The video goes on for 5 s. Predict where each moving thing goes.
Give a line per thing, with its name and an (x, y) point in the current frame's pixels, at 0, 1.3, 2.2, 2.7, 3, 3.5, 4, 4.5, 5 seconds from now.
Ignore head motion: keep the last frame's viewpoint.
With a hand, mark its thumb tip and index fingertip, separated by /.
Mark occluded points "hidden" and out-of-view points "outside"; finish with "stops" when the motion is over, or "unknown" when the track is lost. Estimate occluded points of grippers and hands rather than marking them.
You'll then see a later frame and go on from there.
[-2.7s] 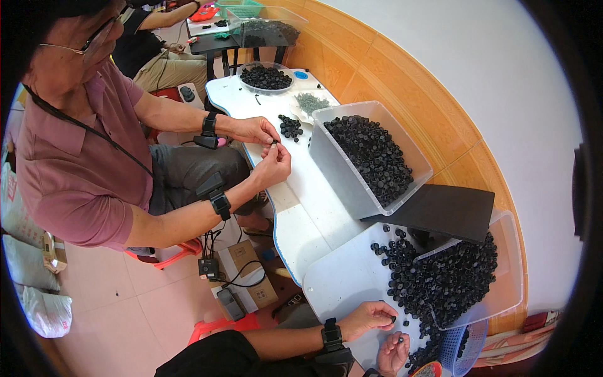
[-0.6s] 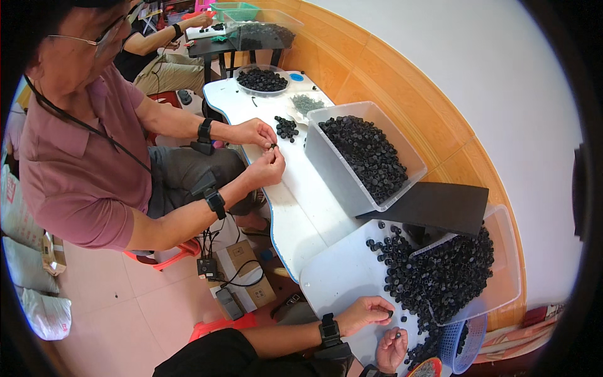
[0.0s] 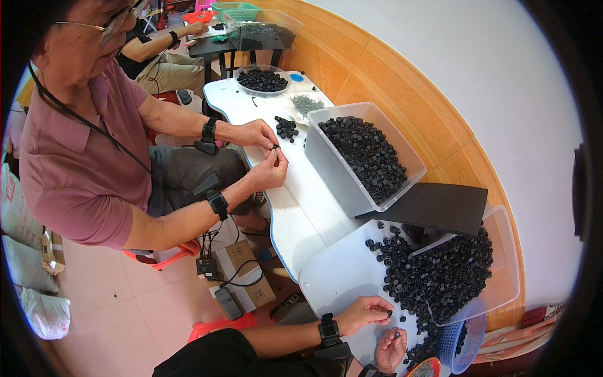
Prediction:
black round plastic cap: (389, 314) (382, 324) (394, 364) (394, 372) (394, 373) (394, 375) stops
small black plastic insert: (397, 335) (393, 344) (400, 373) (396, 376) outside hidden hidden hidden hidden
left hand: (386, 314)/(392, 310) (376, 323)/(383, 319) (389, 363)/(398, 359) (388, 370)/(399, 366) (390, 372)/(399, 367) (387, 374)/(398, 371) stops
right hand: (401, 338)/(399, 333) (395, 347)/(397, 343) (396, 376)/(404, 374) outside/(400, 376) outside outside outside outside outside

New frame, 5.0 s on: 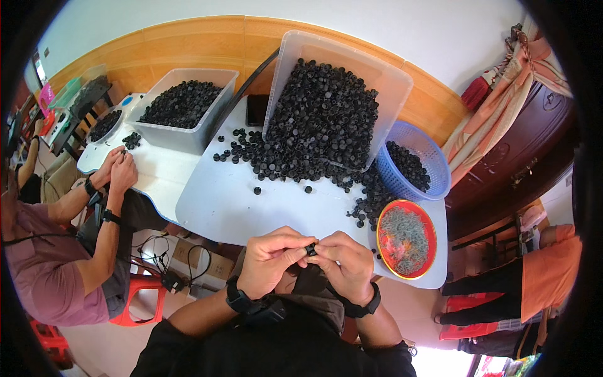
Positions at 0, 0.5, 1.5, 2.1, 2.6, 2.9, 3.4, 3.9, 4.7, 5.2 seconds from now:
black round plastic cap: (311, 249) (313, 244) (312, 237) (285, 226) (276, 216) (278, 216) (283, 215) (202, 170) (204, 175) (199, 175)
left hand: (303, 252)/(313, 242) (305, 246)/(314, 231) (309, 249)/(310, 223) (275, 220)/(288, 205) (266, 213)/(277, 204) (276, 215)/(285, 209) (271, 216)/(283, 211) (194, 171)/(207, 172) (197, 180)/(203, 173) (189, 175)/(205, 173)
right hand: (312, 257)/(319, 249) (312, 253)/(317, 236) (312, 244)/(315, 231) (305, 239)/(307, 224) (293, 236)/(294, 223) (286, 226)/(284, 211) (284, 225)/(282, 208) (311, 227)/(308, 216) (312, 241)/(310, 234) (315, 248)/(311, 241)

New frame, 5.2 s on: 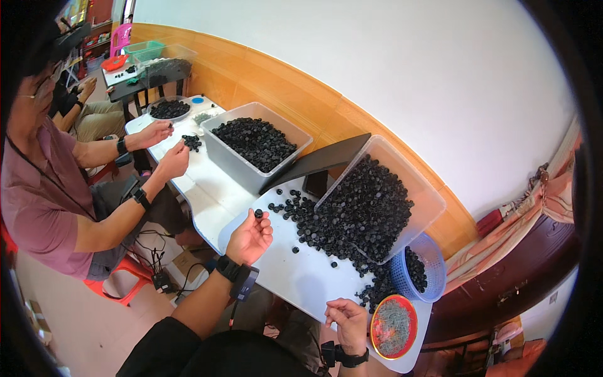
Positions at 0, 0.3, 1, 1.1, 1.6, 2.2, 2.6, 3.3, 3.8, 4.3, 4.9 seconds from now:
black round plastic cap: (258, 214) (275, 214) (337, 311) (336, 312) (342, 313) hidden hidden hidden hidden hidden hidden
left hand: (250, 209)/(264, 216) (266, 211)/(279, 215) (333, 308)/(335, 308) (334, 310)/(334, 310) (338, 311)/(339, 310) (312, 271)/(319, 275) (312, 272)/(318, 276) (313, 273)/(320, 277) (338, 274)/(344, 281) (295, 330)/(297, 334) (273, 340)/(269, 338)
right hand: (330, 311)/(329, 305) (340, 311)/(337, 308) (334, 317)/(340, 309) (335, 318)/(340, 310) (342, 317)/(344, 313) (438, 287)/(439, 285) (360, 286)/(362, 282) (369, 288)/(368, 279) (363, 282)/(362, 280) (331, 342)/(331, 338) (342, 358)/(343, 355)

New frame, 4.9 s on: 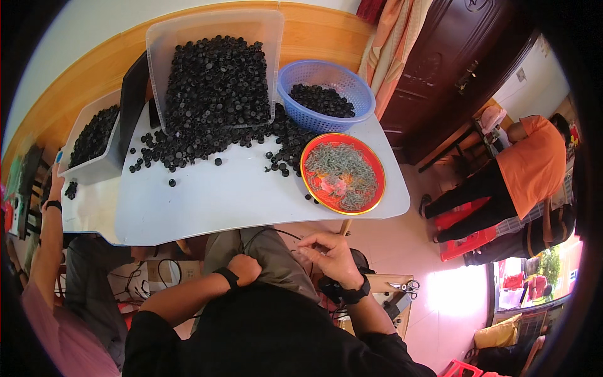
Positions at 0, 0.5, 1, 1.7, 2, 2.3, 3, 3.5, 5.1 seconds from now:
small black plastic insert: hidden (251, 250) (237, 207) (239, 208) (241, 210) (241, 211) (245, 208) (258, 198) (243, 191)
black round plastic cap: (218, 161) (218, 161) (218, 161) (218, 161) (218, 161) (218, 161) (218, 161) (218, 161) (207, 182)
left hand: (253, 273)/(249, 273) (249, 256)/(253, 251) (229, 211)/(241, 202) (242, 217)/(243, 204) (243, 218)/(243, 206) (245, 221)/(244, 209) (247, 216)/(247, 199) (261, 210)/(258, 189) (199, 187)/(209, 176)
right hand: (301, 252)/(300, 248) (339, 192)/(337, 188) (334, 191)/(333, 190) (252, 204)/(251, 199) (246, 207)/(245, 201) (246, 206)/(248, 199) (257, 205)/(245, 203) (266, 196)/(257, 195) (245, 200)/(246, 188)

